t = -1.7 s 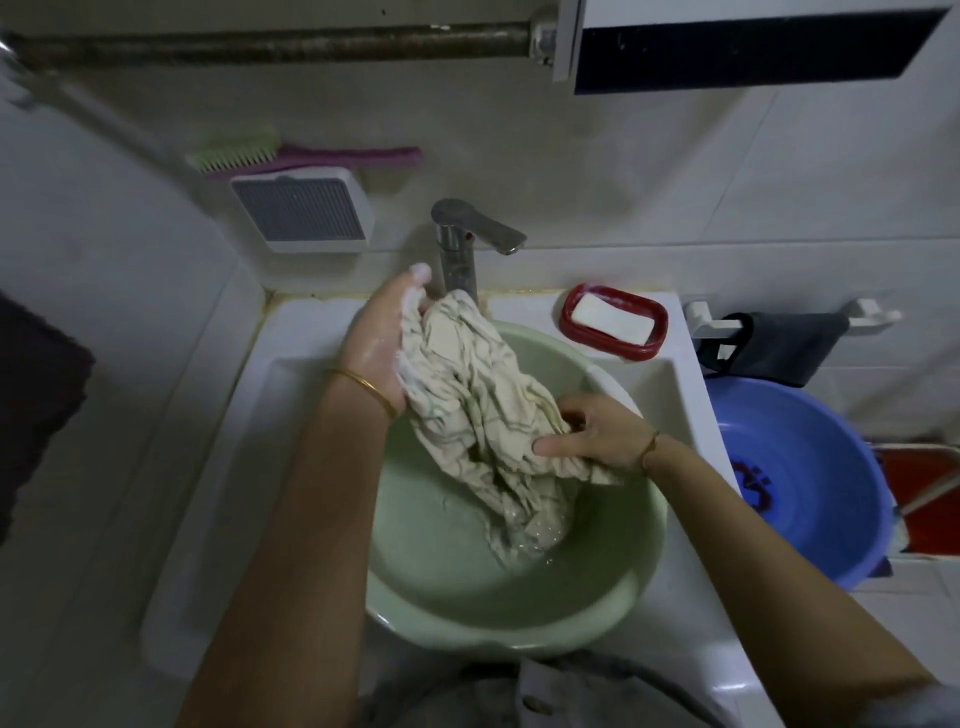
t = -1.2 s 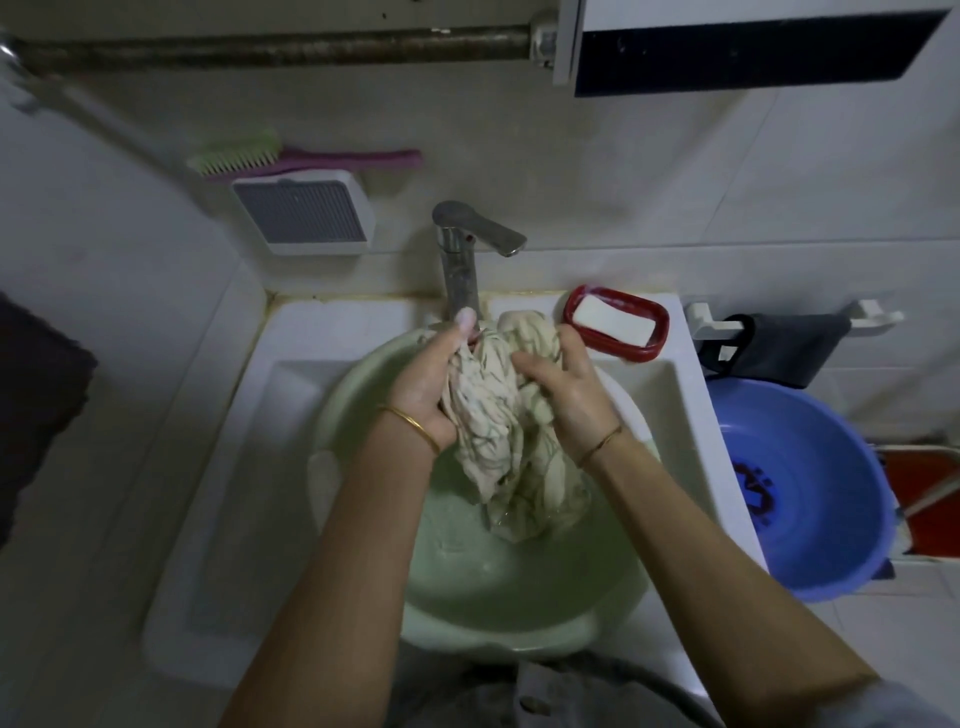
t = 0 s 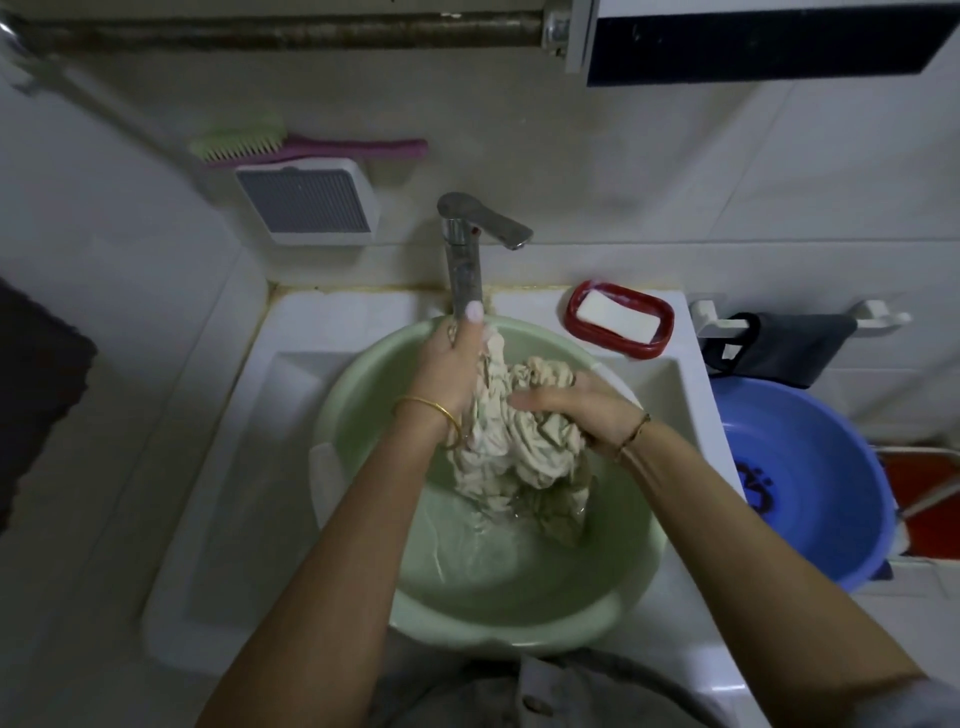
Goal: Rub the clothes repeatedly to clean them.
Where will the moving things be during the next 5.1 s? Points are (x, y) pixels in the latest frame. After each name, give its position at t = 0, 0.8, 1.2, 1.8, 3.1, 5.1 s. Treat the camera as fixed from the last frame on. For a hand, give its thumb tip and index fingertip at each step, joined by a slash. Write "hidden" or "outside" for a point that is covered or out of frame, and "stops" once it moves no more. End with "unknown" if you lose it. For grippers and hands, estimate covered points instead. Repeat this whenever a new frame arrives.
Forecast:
cream cloth with green pattern: (519, 438) (532, 428) (538, 423) (529, 452) (537, 443) (534, 510)

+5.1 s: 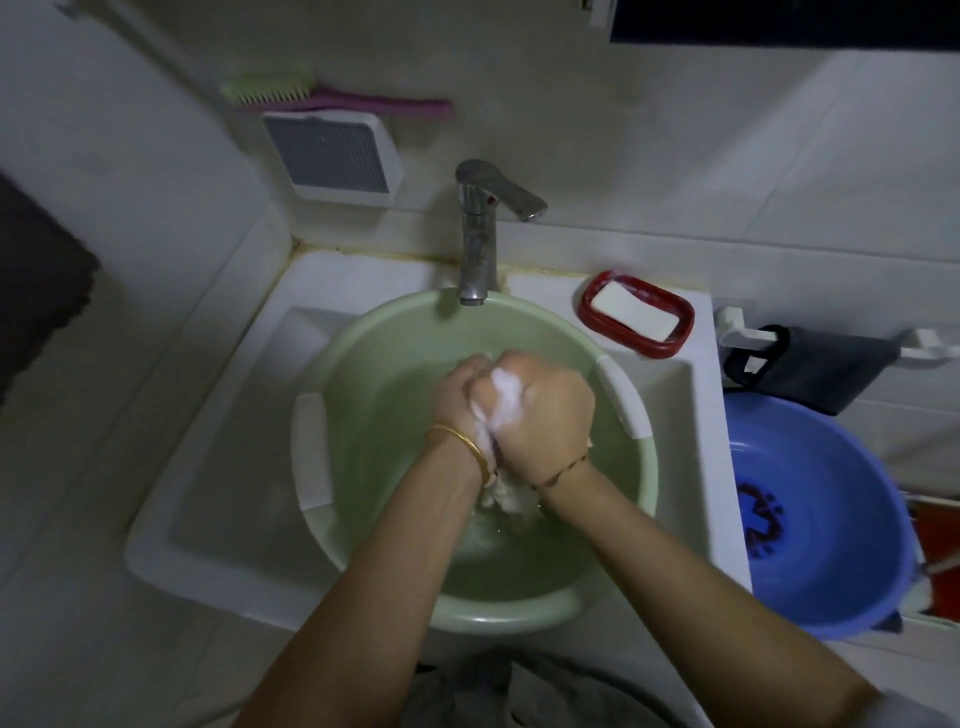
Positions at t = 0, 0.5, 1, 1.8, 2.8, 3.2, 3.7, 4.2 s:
cream cloth with green pattern: (507, 488) (530, 423) (566, 411) (513, 425) (556, 385) (583, 348) (555, 380) (512, 436)
left hand: (492, 355)/(522, 367) (541, 312)/(547, 364) (505, 414)/(498, 392) (473, 329)/(522, 334) (493, 417)/(466, 395) (540, 438)/(514, 416) (501, 374)/(508, 325) (494, 338)/(528, 347)
right hand: (489, 361)/(496, 394) (557, 327)/(546, 335) (583, 331)/(557, 319) (496, 359)/(506, 374) (605, 281)/(585, 289) unknown

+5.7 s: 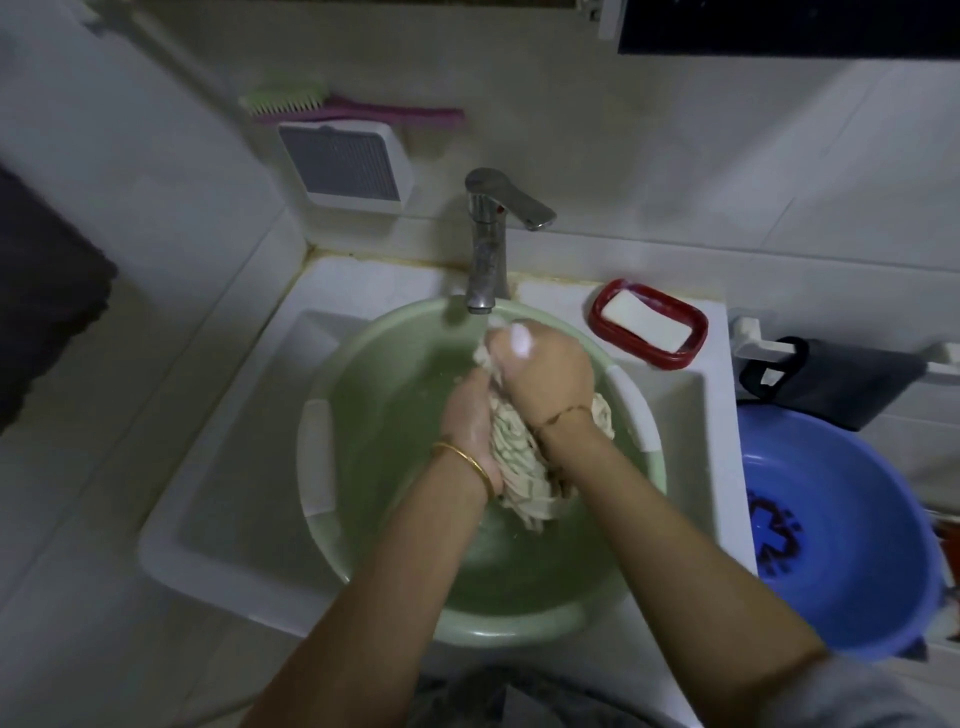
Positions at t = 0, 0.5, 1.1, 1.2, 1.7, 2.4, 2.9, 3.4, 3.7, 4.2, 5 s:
cream cloth with green pattern: (522, 450) (518, 486) (505, 448) (508, 438) (504, 497) (515, 468) (503, 422) (502, 448) (500, 478) (503, 494) (505, 490)
left hand: (513, 357)/(545, 371) (489, 363)/(513, 368) (464, 341)/(463, 307) (464, 362)/(455, 319) (453, 330)/(504, 353) (509, 363)/(528, 373) (483, 345)/(460, 343) (428, 400)/(418, 349) (486, 446)/(485, 388) (482, 441)/(493, 411) (471, 425)/(469, 425)
right hand: (490, 315)/(504, 354) (484, 358)/(495, 390) (514, 407)/(518, 406) (538, 381)/(544, 376) (429, 359)/(458, 393) (490, 344)/(501, 372) (530, 393)/(528, 376) (538, 371)/(563, 357) (530, 418)/(532, 367) (502, 428)/(511, 417) (502, 415)/(508, 408)

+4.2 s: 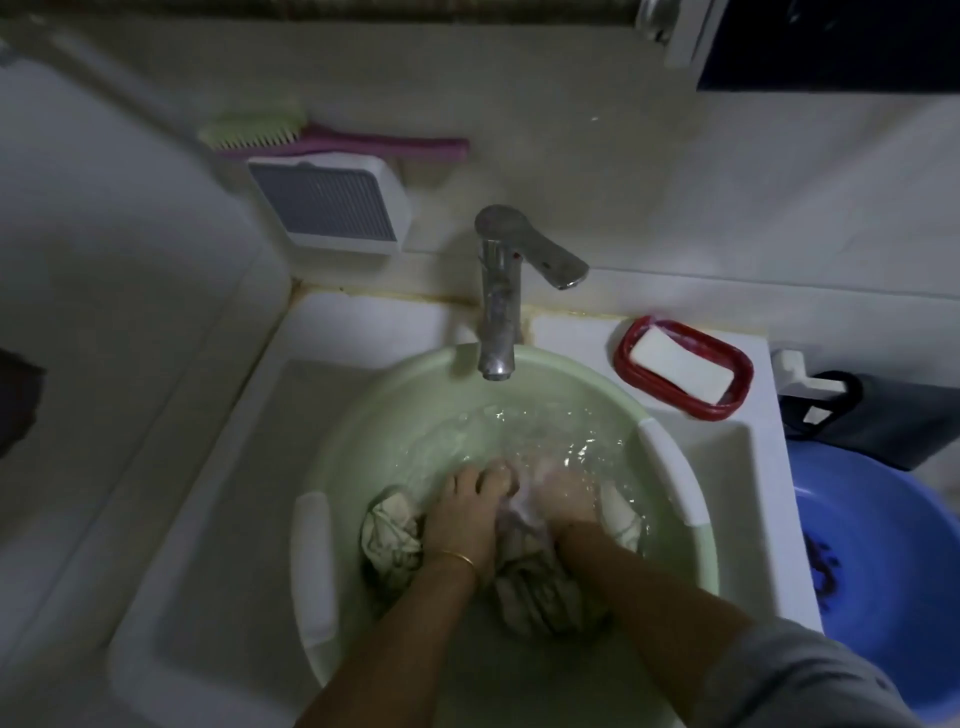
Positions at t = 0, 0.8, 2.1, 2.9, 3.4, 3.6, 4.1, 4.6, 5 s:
cream cloth with green pattern: (525, 563) (527, 559) (505, 559) (525, 549) (511, 570) (505, 571) (486, 591) (496, 572) (497, 595)
left hand: (500, 508)/(509, 468) (485, 486)/(483, 482) (479, 496)/(491, 410) (493, 482)/(497, 416) (488, 492)/(481, 447) (473, 489)/(478, 437) (474, 450)/(503, 460) (475, 472)/(464, 432) (464, 492)/(457, 457)
right hand: (519, 481)/(527, 465) (519, 470)/(525, 459) (549, 520)/(534, 496) (578, 442)/(593, 423) (518, 485)/(515, 438) (515, 493)/(515, 449) (473, 453)/(484, 468) (514, 474)/(524, 442) (496, 499)/(484, 454)

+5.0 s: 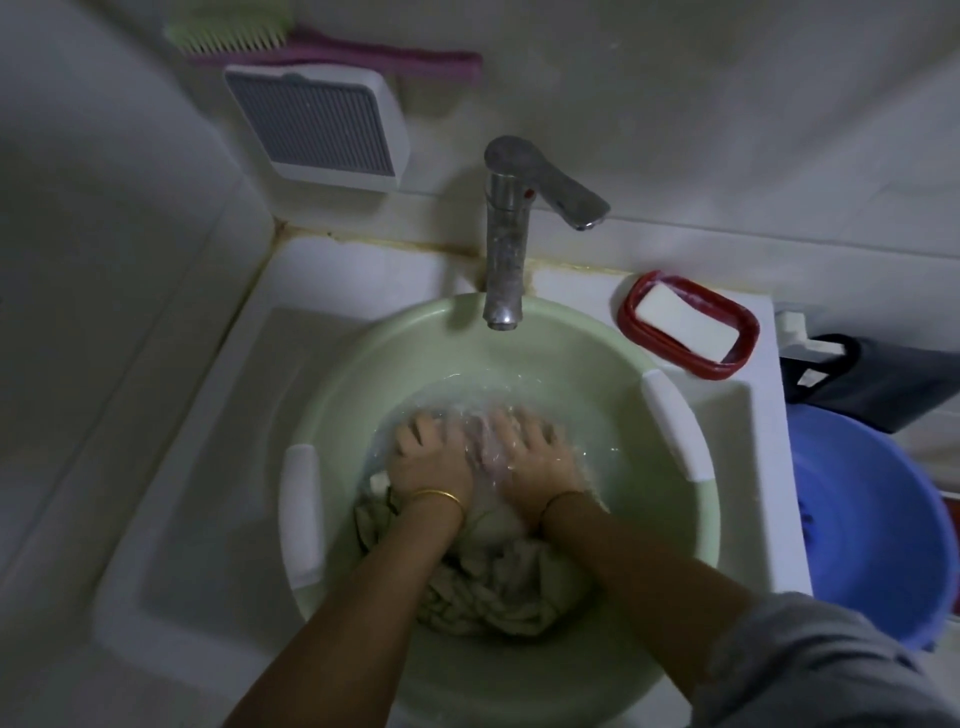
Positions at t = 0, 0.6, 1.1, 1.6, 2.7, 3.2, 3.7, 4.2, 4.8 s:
cream cloth with green pattern: (492, 548) (485, 549) (485, 550) (483, 539) (485, 529) (488, 534) (515, 512) (564, 453) (518, 497)
left hand: (461, 448)/(453, 413) (487, 436)/(509, 445) (494, 445)/(492, 399) (457, 451)/(457, 412) (469, 433)/(452, 395) (452, 442)/(445, 421) (523, 402)/(509, 335) (524, 479)/(530, 437) (458, 446)/(450, 411)
right hand: (493, 455)/(481, 410) (473, 392)/(480, 412) (495, 468)/(493, 418) (510, 452)/(519, 398) (498, 455)/(511, 440) (512, 446)/(509, 420) (512, 411)/(511, 400) (648, 350)/(595, 354) (583, 442)/(580, 411)

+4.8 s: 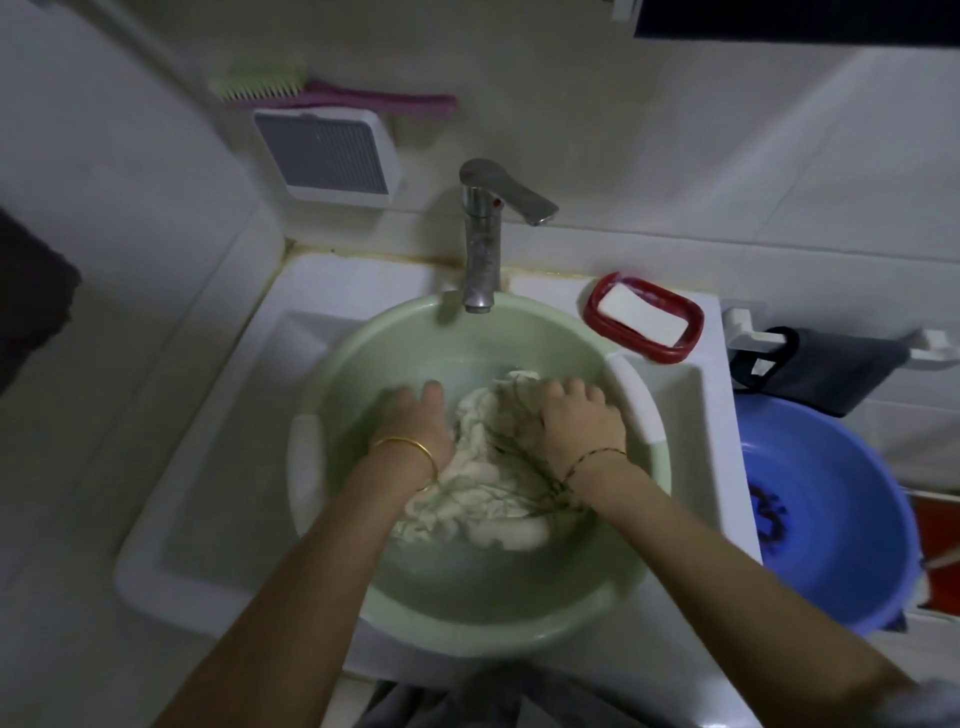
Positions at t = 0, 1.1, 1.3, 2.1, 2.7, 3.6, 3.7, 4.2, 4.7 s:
cream cloth with green pattern: (498, 468) (471, 470) (476, 486) (503, 507) (488, 450) (480, 490) (478, 506) (474, 480) (484, 494)
left hand: (444, 424)/(437, 395) (460, 399)/(483, 425) (479, 410)/(489, 428) (463, 440)/(443, 434) (429, 302)/(432, 323) (457, 428)/(449, 384) (454, 438)/(436, 391) (449, 390)/(456, 393) (469, 408)/(488, 425)
right hand: (553, 416)/(551, 392) (443, 404)/(463, 421) (451, 389)/(463, 412) (494, 437)/(516, 413) (510, 427)/(515, 390) (495, 414)/(505, 386) (480, 428)/(478, 393) (491, 404)/(492, 400) (469, 369)/(475, 403)

